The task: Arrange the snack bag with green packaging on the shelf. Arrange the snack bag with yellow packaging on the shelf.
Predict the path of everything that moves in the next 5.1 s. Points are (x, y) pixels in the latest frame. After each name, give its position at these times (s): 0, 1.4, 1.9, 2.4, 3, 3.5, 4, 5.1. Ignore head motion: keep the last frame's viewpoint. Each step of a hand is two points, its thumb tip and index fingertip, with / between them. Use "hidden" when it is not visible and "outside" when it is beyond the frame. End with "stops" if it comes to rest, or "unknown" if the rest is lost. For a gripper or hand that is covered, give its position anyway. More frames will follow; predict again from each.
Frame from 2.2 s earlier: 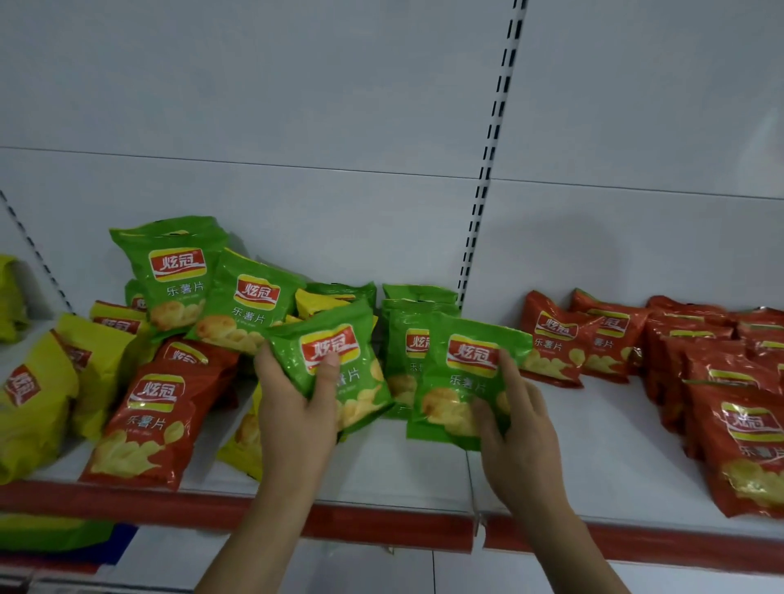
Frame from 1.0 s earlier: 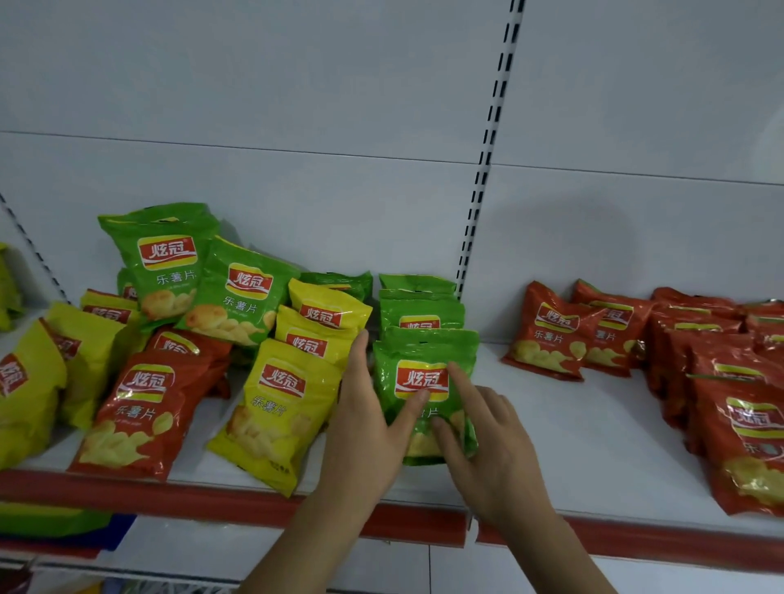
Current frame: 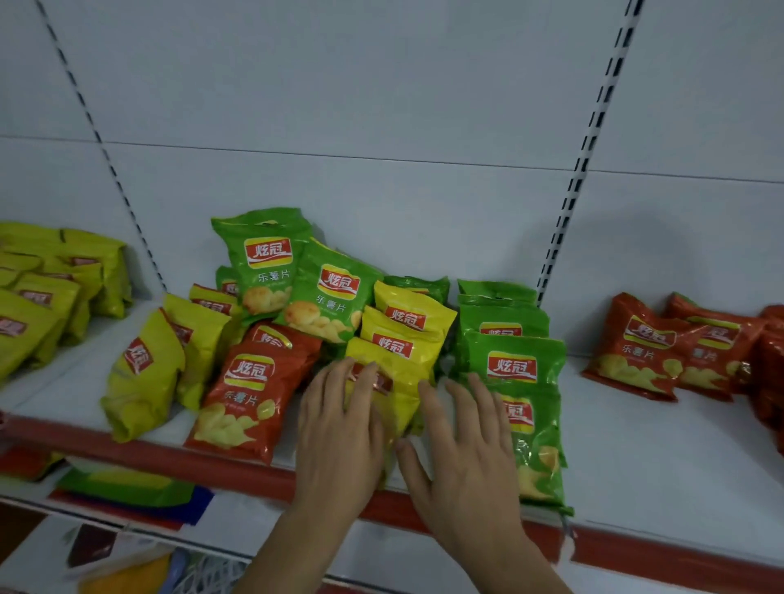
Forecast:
yellow chip bag: (382, 392) (270, 347) (263, 332) (247, 329) (216, 293) (207, 301) (155, 300) outside
yellow chip bag: (398, 343) (385, 355) (389, 345) (354, 361) (315, 335) (305, 337) (266, 332) outside
yellow chip bag: (413, 314) (413, 314) (413, 314) (413, 314) (413, 314) (407, 338) (403, 285) outside
left hand: (369, 412)/(370, 373) (304, 344)/(298, 331) (290, 328)/(283, 312) (318, 325)/(328, 305) (323, 337)/(279, 291) (312, 338)/(267, 297) (270, 328)/(223, 296) outside
right hand: (406, 438)/(429, 390) (387, 376)/(415, 340) (430, 359)/(430, 330) (398, 366)/(400, 325) (424, 334)/(439, 293) (419, 350)/(428, 313) (429, 293)/(473, 237) outside

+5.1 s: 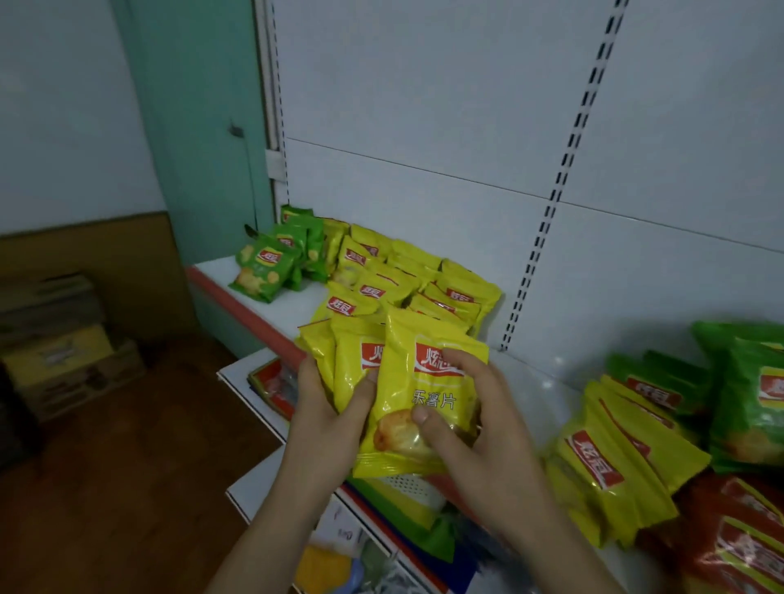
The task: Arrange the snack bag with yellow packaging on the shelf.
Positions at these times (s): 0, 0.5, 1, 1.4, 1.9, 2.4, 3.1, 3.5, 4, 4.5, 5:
yellow chip bag: (318, 352) (271, 271) (201, 245) (208, 228) (235, 210) (249, 205) (257, 206) (260, 205) (268, 216) (260, 226) (276, 246)
yellow chip bag: (359, 361) (299, 291) (233, 274) (246, 262) (265, 240) (265, 231) (271, 232) (273, 234) (286, 237) (321, 276) (310, 247)
yellow chip bag: (420, 392) (341, 295) (233, 260) (265, 237) (316, 256) (321, 258) (336, 256) (318, 256) (326, 252) (334, 249) (334, 249)
left hand: (379, 367)/(344, 337) (312, 294)/(291, 276) (241, 269)/(222, 248) (237, 252)/(230, 235) (260, 228)/(256, 219) (264, 225)/(272, 213) (273, 226)/(279, 211) (275, 224)/(280, 212) (279, 224)/(287, 214) (268, 232)/(264, 216) (281, 250)/(282, 227)
right hand: (416, 413)/(439, 355) (343, 321)/(363, 279) (252, 294)/(291, 255) (290, 266)/(340, 247) (327, 278)/(366, 263) (335, 285)/(364, 267) (327, 283)/(359, 260) (336, 255)/(362, 242) (293, 259)/(321, 232) (321, 294)/(348, 273) (321, 263)/(349, 256)

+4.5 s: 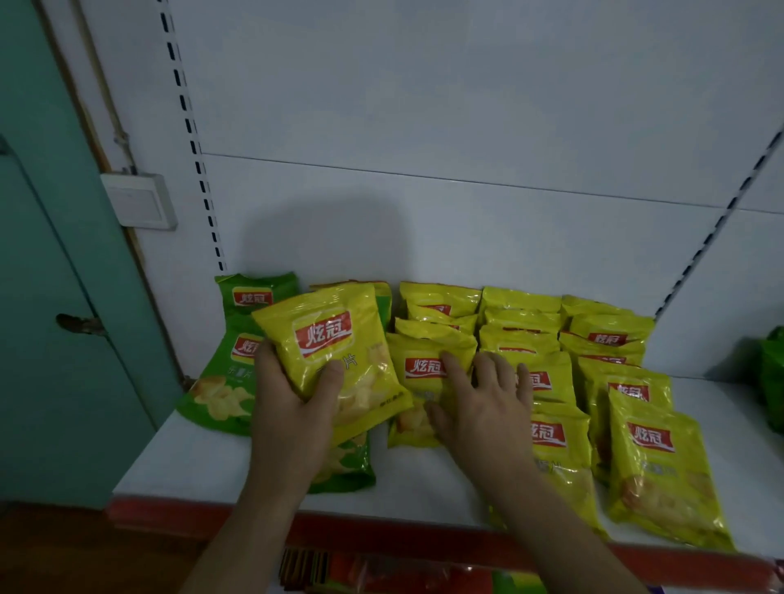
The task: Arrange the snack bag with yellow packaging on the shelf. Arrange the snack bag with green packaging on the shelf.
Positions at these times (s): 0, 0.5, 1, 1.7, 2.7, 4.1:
yellow chip bag: (334, 361) (391, 387) (435, 416) (436, 432) (432, 439) (432, 439)
yellow chip bag: (429, 386) (430, 360) stops
green chip bag: (343, 456) (343, 456) (343, 456) (343, 456) (318, 430) (209, 385)
green chip bag: (309, 347) (309, 347) (309, 347) (309, 347) (309, 347) (331, 352)
left hand: (340, 363)/(305, 332) (389, 386)/(353, 339) (438, 430)/(422, 362) (433, 439)/(416, 387) (304, 429)/(294, 388) (210, 368)/(207, 375)
right hand: (428, 410)/(451, 360) (467, 378)/(482, 343) (442, 443)/(466, 391) (447, 456)/(459, 403) (321, 462)/(334, 399) (322, 401)/(333, 366)

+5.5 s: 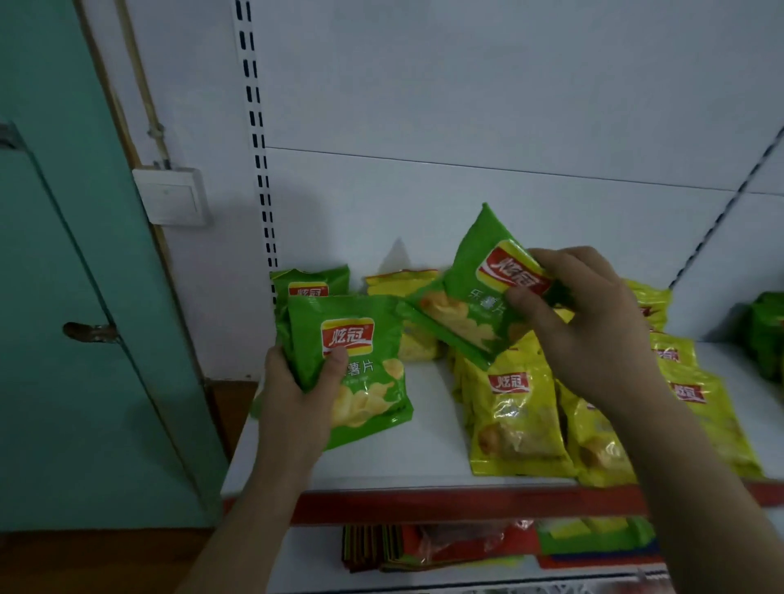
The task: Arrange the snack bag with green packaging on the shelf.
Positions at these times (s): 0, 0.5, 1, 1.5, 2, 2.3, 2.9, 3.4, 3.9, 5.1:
green chip bag: (292, 343) (552, 371) outside outside outside outside outside outside outside outside
green chip bag: (353, 365) (584, 381) outside outside outside outside outside outside outside outside
green chip bag: (484, 290) (677, 430) outside outside outside outside outside outside outside outside
left hand: (342, 353)/(318, 342) (600, 400)/(580, 370) outside outside outside outside outside outside outside outside
right hand: (516, 295)/(523, 262) (712, 431)/(775, 383) outside outside outside outside outside outside outside outside

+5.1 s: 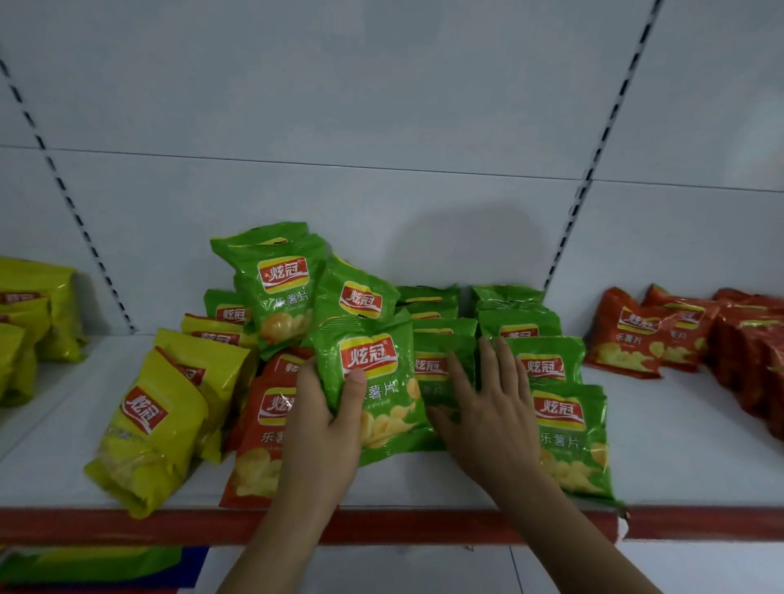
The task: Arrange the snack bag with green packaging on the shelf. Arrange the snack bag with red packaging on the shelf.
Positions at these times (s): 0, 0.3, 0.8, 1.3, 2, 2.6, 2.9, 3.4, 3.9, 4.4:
green chip bag: (371, 386) (429, 403) (446, 429) (445, 446) stops
green chip bag: (439, 380) (437, 361) stops
red chip bag: (261, 441) (261, 441) (261, 441) (298, 423) (303, 422) (253, 432) (266, 418) (215, 381) (207, 391) (248, 384)
red chip bag: (288, 365) (288, 365) (288, 365) (288, 365) (306, 384) (324, 402) (344, 390) (252, 420) (251, 435) (279, 437)
red chip bag: hidden hidden hidden hidden hidden (168, 375) (168, 375) (233, 362) (273, 353) (299, 348)
left hand: (360, 374)/(349, 355) (422, 387)/(380, 345) (437, 429)/(425, 390) (300, 446)/(285, 410) (262, 421)/(232, 378) (200, 418)/(164, 362) (237, 422)/(165, 354) (257, 408)/(209, 375) (254, 423)/(188, 381) (291, 427)/(219, 374)
right hand: (432, 403)/(455, 358) (445, 429)/(465, 363) (451, 464)/(466, 414) (339, 474)/(359, 413) (365, 423)/(369, 391) (352, 409)/(365, 359) (392, 376)/(387, 326) (299, 427)/(318, 366) (369, 355)/(357, 347) (359, 331)/(357, 330)

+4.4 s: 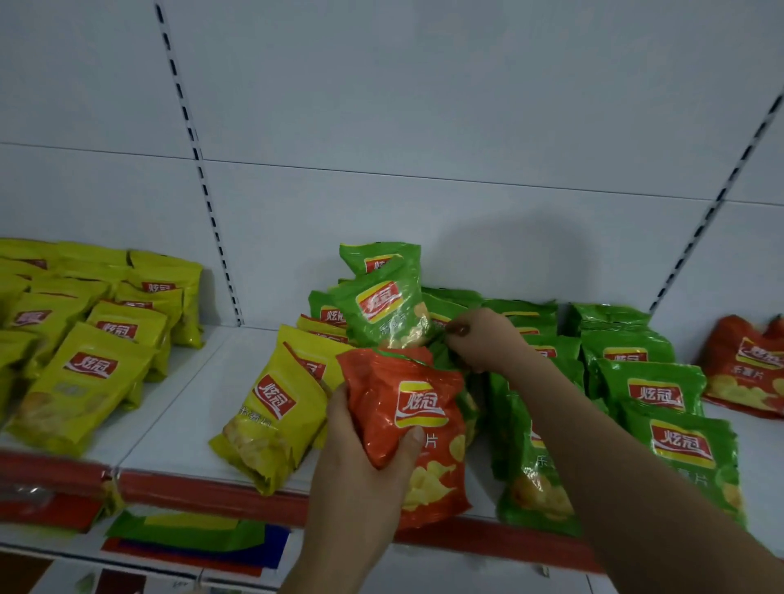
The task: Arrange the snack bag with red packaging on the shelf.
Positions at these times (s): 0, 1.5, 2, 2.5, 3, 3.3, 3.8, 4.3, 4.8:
red chip bag: (355, 382) (340, 366) (388, 343) (544, 370) outside (778, 392) (736, 344) (749, 348) (752, 353)
red chip bag: (416, 437) (406, 410) (417, 359) (598, 396) outside outside outside outside outside
red chip bag: (414, 353) (512, 239) (494, 399) outside outside outside outside outside outside
red chip bag: (747, 366) (747, 366) (747, 366) (747, 366) (747, 366) (747, 366) outside outside (783, 375)
left hand: (423, 429)/(350, 371) (407, 400)/(357, 360) (447, 359)/(406, 326) (678, 449)/(561, 357) outside outside outside/(732, 339) outside/(741, 336) outside/(747, 342)
right hand: (455, 340)/(450, 339) (608, 228)/(605, 220) (564, 333)/(552, 323) (723, 471)/(773, 411) outside outside outside outside outside

